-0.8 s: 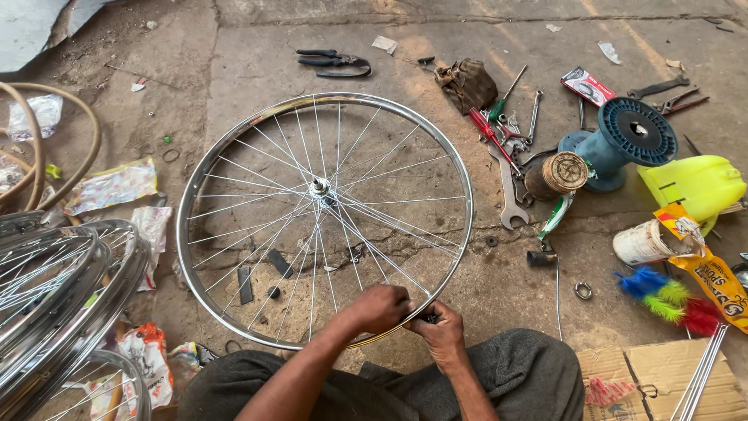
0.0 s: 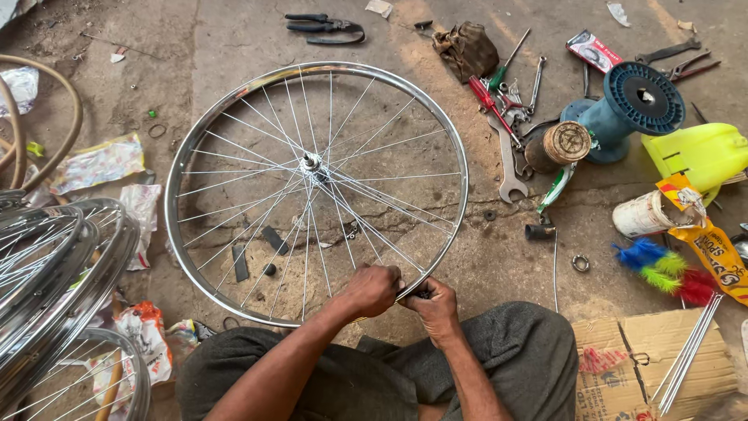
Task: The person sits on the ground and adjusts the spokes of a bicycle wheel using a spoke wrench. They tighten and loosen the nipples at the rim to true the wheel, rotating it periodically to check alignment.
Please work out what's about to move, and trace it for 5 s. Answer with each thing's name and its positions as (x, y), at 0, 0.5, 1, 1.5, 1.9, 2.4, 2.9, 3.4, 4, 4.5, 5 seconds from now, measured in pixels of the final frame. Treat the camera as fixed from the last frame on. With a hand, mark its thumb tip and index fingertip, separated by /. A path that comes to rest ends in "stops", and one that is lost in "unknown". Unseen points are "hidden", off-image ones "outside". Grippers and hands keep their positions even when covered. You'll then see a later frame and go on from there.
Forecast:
silver spoked bicycle wheel: (317, 191) (318, 190) (308, 189) (299, 191) (298, 191) (305, 189) (305, 189) (301, 177) (306, 186) stops
left hand: (402, 279)/(391, 293) (398, 284)/(390, 296) (374, 277)/(372, 274) (395, 282)/(396, 281) (401, 265)/(398, 279) (406, 274)/(401, 289) (399, 275)/(399, 285) (393, 259)/(393, 268) (409, 268)/(411, 276) (413, 265)/(412, 278) (411, 266)/(416, 273)
right hand: (402, 296)/(406, 290) (402, 299)/(407, 293) (380, 319)/(379, 314) (438, 283)/(436, 274) (439, 282)/(442, 272) (414, 252)/(422, 259) (416, 207)/(420, 209) (457, 266)/(460, 258) (435, 285)/(435, 278) (426, 288)/(433, 282) (429, 282)/(439, 276)

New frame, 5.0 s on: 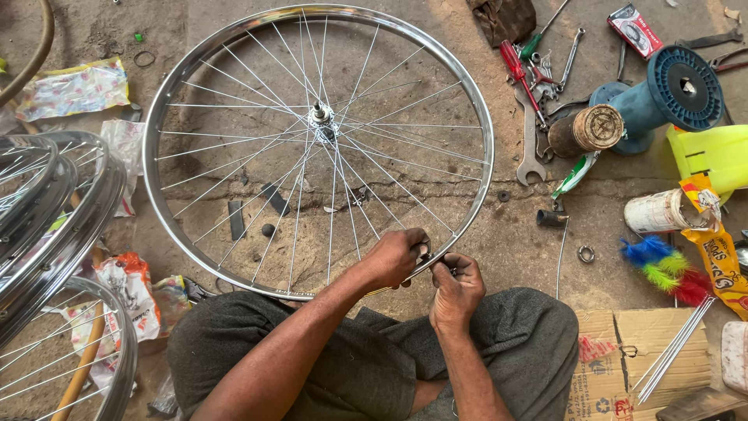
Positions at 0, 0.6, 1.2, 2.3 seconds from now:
silver spoked bicycle wheel: (318, 147) (320, 151) (322, 149) (334, 154)
left hand: (421, 246)/(424, 254) (421, 247)/(419, 258) (392, 251)/(396, 256) (421, 263)/(413, 270)
right hand: (437, 265)/(448, 259) (432, 264)/(443, 255) (419, 263)/(428, 256) (420, 270)/(430, 265)

